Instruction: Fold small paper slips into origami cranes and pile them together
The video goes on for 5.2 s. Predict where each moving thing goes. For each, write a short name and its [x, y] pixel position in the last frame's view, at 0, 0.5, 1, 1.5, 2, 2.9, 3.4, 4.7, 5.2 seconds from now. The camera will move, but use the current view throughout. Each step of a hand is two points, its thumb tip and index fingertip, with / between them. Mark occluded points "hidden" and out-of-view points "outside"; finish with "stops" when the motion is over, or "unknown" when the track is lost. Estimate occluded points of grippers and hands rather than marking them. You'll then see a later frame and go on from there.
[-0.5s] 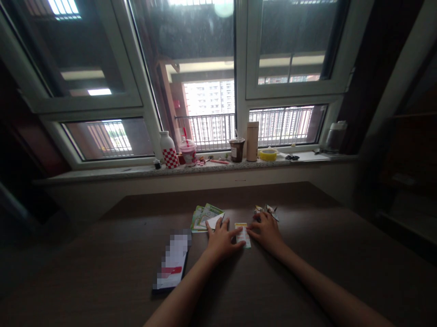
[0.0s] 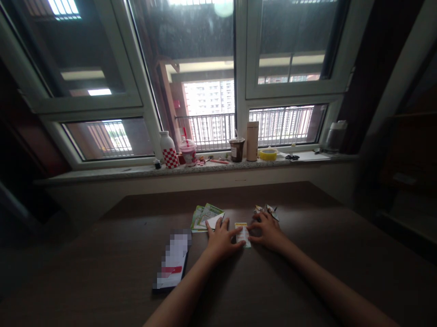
right hand: [249, 239]/[248, 230] [251, 248]/[247, 229] [251, 236]/[249, 236] [251, 230]/[249, 228] [251, 230]/[246, 222] [249, 231]/[248, 229] [249, 232]/[249, 230] [250, 246]/[248, 228] [252, 235]/[250, 235]

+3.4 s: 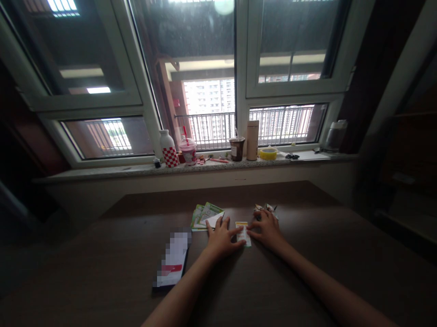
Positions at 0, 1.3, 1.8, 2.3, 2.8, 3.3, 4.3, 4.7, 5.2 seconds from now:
right hand: [248, 231]/[249, 229] [250, 245]/[247, 227] [252, 234]/[250, 234] [252, 227]/[248, 223] [251, 228]/[248, 222] [248, 229]/[248, 228] [249, 245]/[247, 230] [251, 237]/[251, 240] [251, 228]/[248, 226]

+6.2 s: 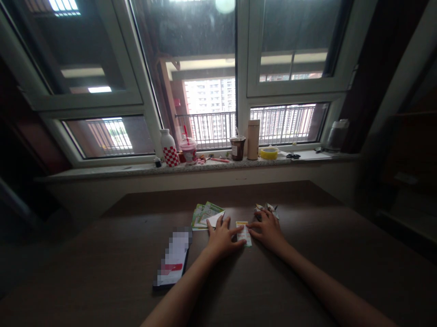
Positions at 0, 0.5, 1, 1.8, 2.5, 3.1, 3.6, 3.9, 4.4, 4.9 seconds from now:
left hand: [246, 242]/[243, 228] [246, 242]/[243, 227] [246, 242]/[243, 227] [247, 242]/[243, 228] [246, 242]/[243, 228] [246, 241]/[243, 224] [242, 236]/[241, 225] [237, 230]/[237, 225] [235, 230]/[237, 227] [239, 231]/[239, 228]
right hand: [249, 230]/[248, 227] [249, 240]/[247, 227] [251, 247]/[246, 226] [250, 237]/[250, 237] [252, 227]/[248, 224] [252, 230]/[248, 223] [250, 236]/[245, 232] [248, 240]/[245, 234] [248, 240]/[246, 237] [248, 236]/[247, 238]

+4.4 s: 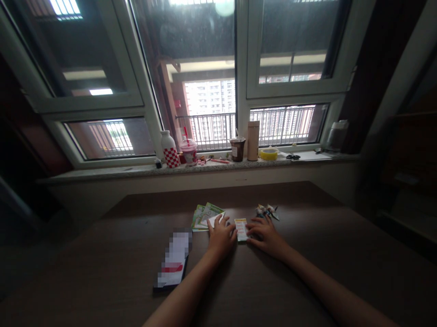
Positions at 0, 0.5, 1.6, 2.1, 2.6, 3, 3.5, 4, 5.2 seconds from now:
left hand: [236, 231]/[237, 228] [239, 232]/[240, 229] [239, 235]/[238, 218] [239, 234]/[236, 223] [243, 237]/[240, 231] [247, 243]/[243, 231] [246, 243]/[243, 232] [245, 238]/[244, 233] [242, 231]/[244, 231]
right hand: [248, 241]/[247, 237] [248, 237]/[248, 239] [252, 230]/[250, 231] [255, 229]/[249, 219] [253, 234]/[247, 232] [251, 235]/[245, 234] [251, 241]/[246, 234] [250, 236]/[248, 237] [254, 230]/[250, 230]

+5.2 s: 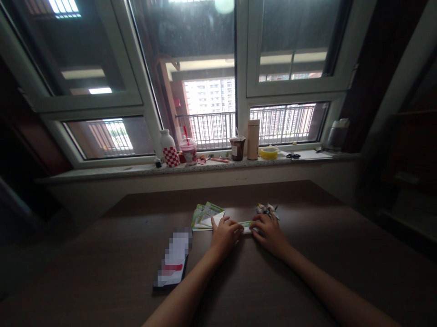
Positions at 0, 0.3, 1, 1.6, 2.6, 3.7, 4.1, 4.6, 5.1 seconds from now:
right hand: [254, 230]/[250, 229] [253, 231]/[250, 231] [252, 233]/[245, 232] [249, 232]/[244, 230] [249, 232]/[243, 227] stops

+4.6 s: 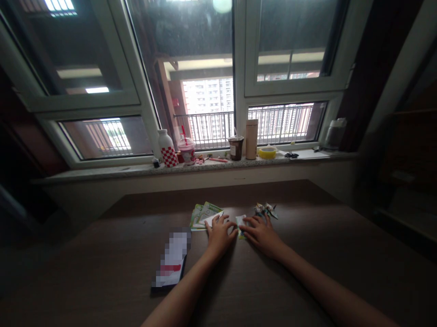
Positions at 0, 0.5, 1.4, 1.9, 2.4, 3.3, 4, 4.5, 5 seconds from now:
left hand: [236, 231]/[237, 227] [237, 231]/[236, 228] [237, 231]/[236, 227] [237, 230]/[236, 227] [238, 228]/[238, 225] [240, 228]/[237, 220] [239, 229]/[236, 217] unknown

